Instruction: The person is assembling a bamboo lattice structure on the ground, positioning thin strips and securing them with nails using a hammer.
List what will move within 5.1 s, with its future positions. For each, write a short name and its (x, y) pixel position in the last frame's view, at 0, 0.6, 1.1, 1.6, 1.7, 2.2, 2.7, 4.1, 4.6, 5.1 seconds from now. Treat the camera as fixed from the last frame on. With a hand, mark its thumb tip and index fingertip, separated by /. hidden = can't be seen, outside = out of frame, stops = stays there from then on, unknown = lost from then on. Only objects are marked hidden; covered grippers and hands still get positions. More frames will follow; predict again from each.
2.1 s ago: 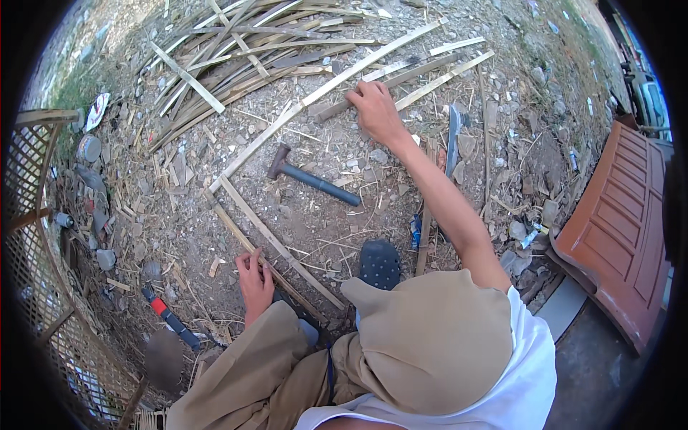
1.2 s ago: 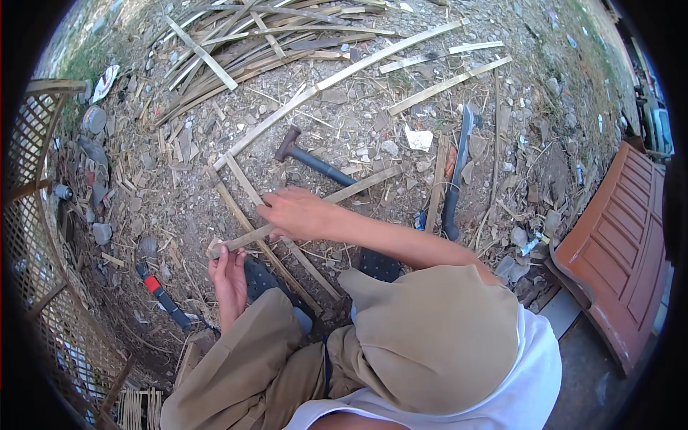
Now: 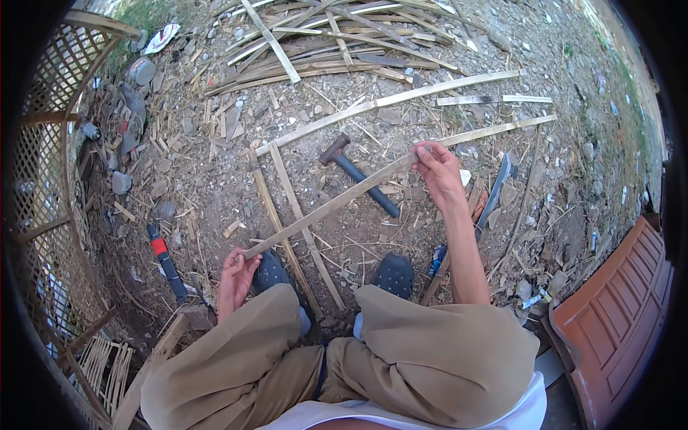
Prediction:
short weathered bamboo strip: (333, 204) (331, 177) (321, 203) (331, 195) (330, 195) (329, 195) (327, 197) (333, 214) stops
left hand: (242, 255)/(246, 253) (317, 296)/(316, 288) (328, 313)/(334, 302) (329, 309)/(332, 296) (328, 307)/(332, 296) (329, 307)/(332, 298) (327, 309)/(329, 301) (276, 158)/(277, 145) (282, 143)/(291, 128) (302, 128)/(302, 134)
right hand: (418, 148)/(416, 143) (349, 58)/(339, 63) (313, 105)/(308, 112) (343, 98)/(328, 99) (341, 99)/(327, 99) (343, 106)/(329, 98) (341, 109)/(326, 100) (316, 171)/(324, 170) (314, 173)/(320, 160) (316, 173)/(314, 159)

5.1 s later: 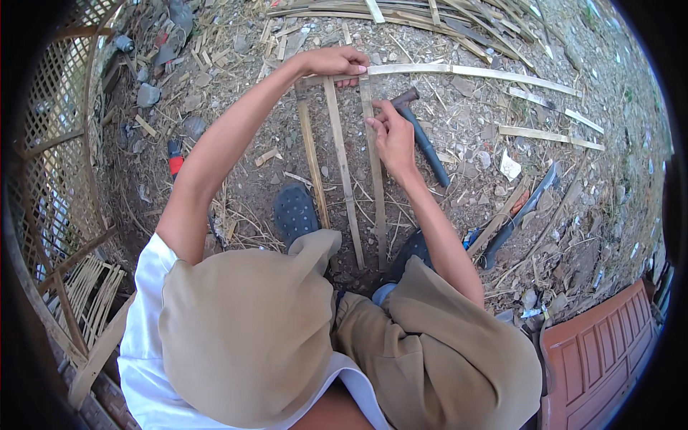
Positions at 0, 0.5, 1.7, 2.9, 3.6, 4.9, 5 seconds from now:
long curved pale bamboo strip: (447, 68) (448, 69) (462, 72) (460, 70) (461, 69) (470, 67) (467, 66)
left hand: (367, 71)/(363, 78) (374, 72)/(366, 80) (384, 63)/(375, 70) (381, 64)/(381, 65) (380, 56)/(376, 64) (385, 58)/(384, 55) (384, 58)/(382, 55)
right hand: (372, 120)/(373, 105) (371, 119)/(375, 106) (372, 136)/(386, 126) (375, 134)/(378, 127) (371, 126)/(374, 119) (354, 145)/(358, 141) (361, 140)/(363, 138)

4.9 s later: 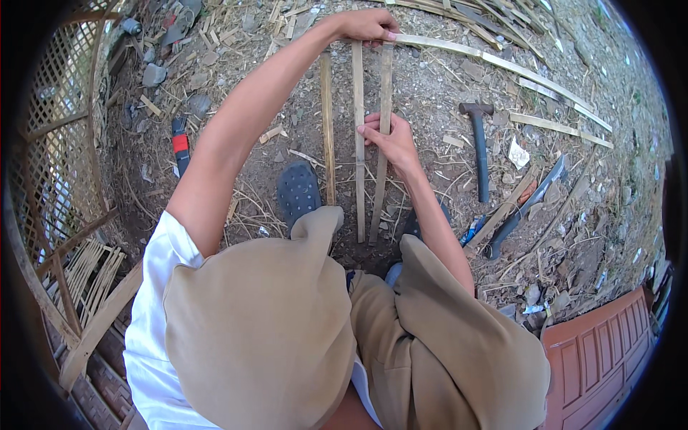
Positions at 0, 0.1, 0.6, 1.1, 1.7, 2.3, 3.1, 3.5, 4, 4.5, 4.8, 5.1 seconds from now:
short weathered bamboo strip: (384, 143) (381, 143) (384, 139) (383, 144) (380, 148) (375, 145) (356, 144) (356, 142) stops
long curved pale bamboo strip: (478, 53) (475, 51) (476, 52) (474, 56) (464, 56) (472, 59) (430, 44) (437, 41) (435, 40) stops
left hand: (393, 40)/(392, 37) (392, 40)/(390, 38) (386, 46)/(387, 40) (384, 47)/(383, 46) (380, 49)/(379, 48) (373, 51)/(374, 44) (359, 46)/(361, 42) stops
right hand: (359, 125)/(364, 122) (367, 120)/(369, 119) (376, 120)/(372, 120) (374, 122)/(370, 123) (441, 149)/(437, 143) (493, 167)/(490, 160) (447, 210)/(458, 203) (452, 208)/(461, 203) (450, 213)/(453, 207) (447, 214)/(451, 210) (451, 212)/(454, 209) (455, 211)/(459, 214)

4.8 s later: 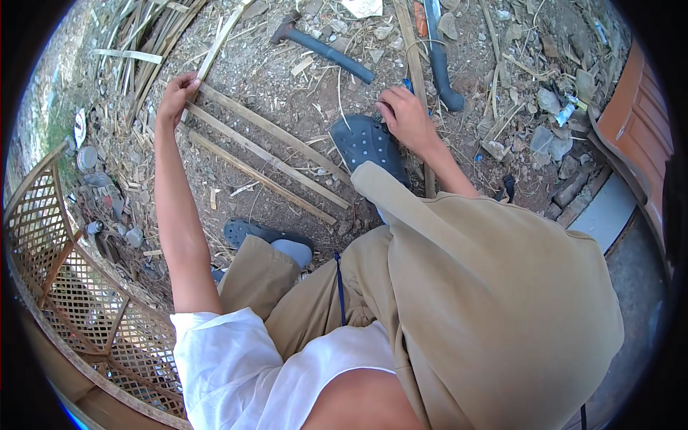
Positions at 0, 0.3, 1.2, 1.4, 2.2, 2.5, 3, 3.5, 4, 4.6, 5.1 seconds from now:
short weathered bamboo strip: (274, 131) (275, 130) (291, 126) (287, 120) (270, 112) (270, 114) (268, 115) (270, 116) (270, 115) stops
long curved pale bamboo strip: (233, 17) (234, 18) outside (253, 1) (240, 5) (241, 5) (238, 6) (240, 6) (240, 5) stops
small thin nail: hidden (385, 99) (271, 68) (229, 72) (204, 79) (207, 79) (204, 78) (204, 77) (204, 75) hidden hidden
left hand: (199, 80)/(201, 74) (200, 80)/(202, 74) (211, 77)/(210, 71) (215, 77)/(212, 70) (212, 81)/(200, 80) (215, 82)/(199, 81) (208, 80)/(199, 81) (207, 78)/(200, 77) stops
right hand: (382, 108)/(383, 103) (383, 105)/(390, 103) (277, 69)/(270, 67) (234, 72)/(227, 71) (208, 76)/(200, 74) (208, 77)/(198, 74) (208, 75)/(196, 68) (208, 75)/(197, 65) (213, 76)/(206, 62) (221, 93)/(213, 78) (222, 94)/(216, 81)

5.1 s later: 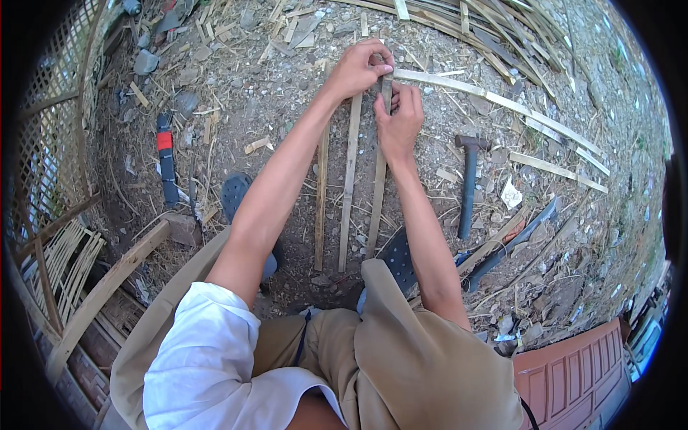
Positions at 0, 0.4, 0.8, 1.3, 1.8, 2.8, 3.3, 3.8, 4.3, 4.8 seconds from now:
hammer with dark blue handle: (470, 183) (470, 183) (470, 183) (470, 183) (470, 183) (470, 183) (472, 186) (447, 139) (409, 111) (410, 113)
right hand: (379, 98)/(392, 86) (381, 97)/(392, 86) (381, 97)/(392, 86) (380, 97)/(392, 85) (378, 98)/(391, 87) (376, 109)/(392, 90) (463, 200)/(478, 197) (435, 159)/(437, 163) (410, 132)/(421, 131) (412, 133)/(422, 130)

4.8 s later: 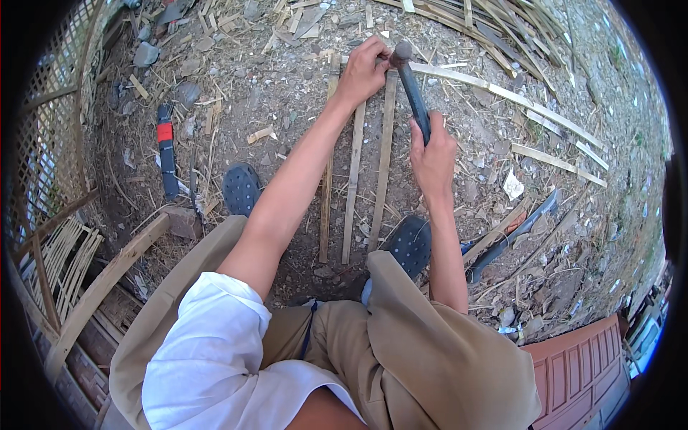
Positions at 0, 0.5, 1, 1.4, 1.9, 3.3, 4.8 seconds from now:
short weathered bamboo strip: (385, 156) (385, 156) (385, 156) (385, 156) (385, 156) (385, 156) (390, 169)
hammer with dark blue handle: (416, 100) (421, 96) (419, 95) (416, 98) (420, 97) (418, 99) (430, 112)
left hand: (391, 65)/(386, 55) (388, 63)/(385, 56) (389, 64)/(386, 55) (387, 63)/(385, 54) (389, 64)/(385, 56) (390, 63)/(387, 58) (394, 95)/(382, 94)
right hand: (415, 122)/(425, 120) (415, 121)/(426, 116) (417, 120)/(427, 115) (413, 123)/(424, 115) (415, 122)/(425, 115) (416, 123)/(427, 115) (424, 134)/(432, 135)

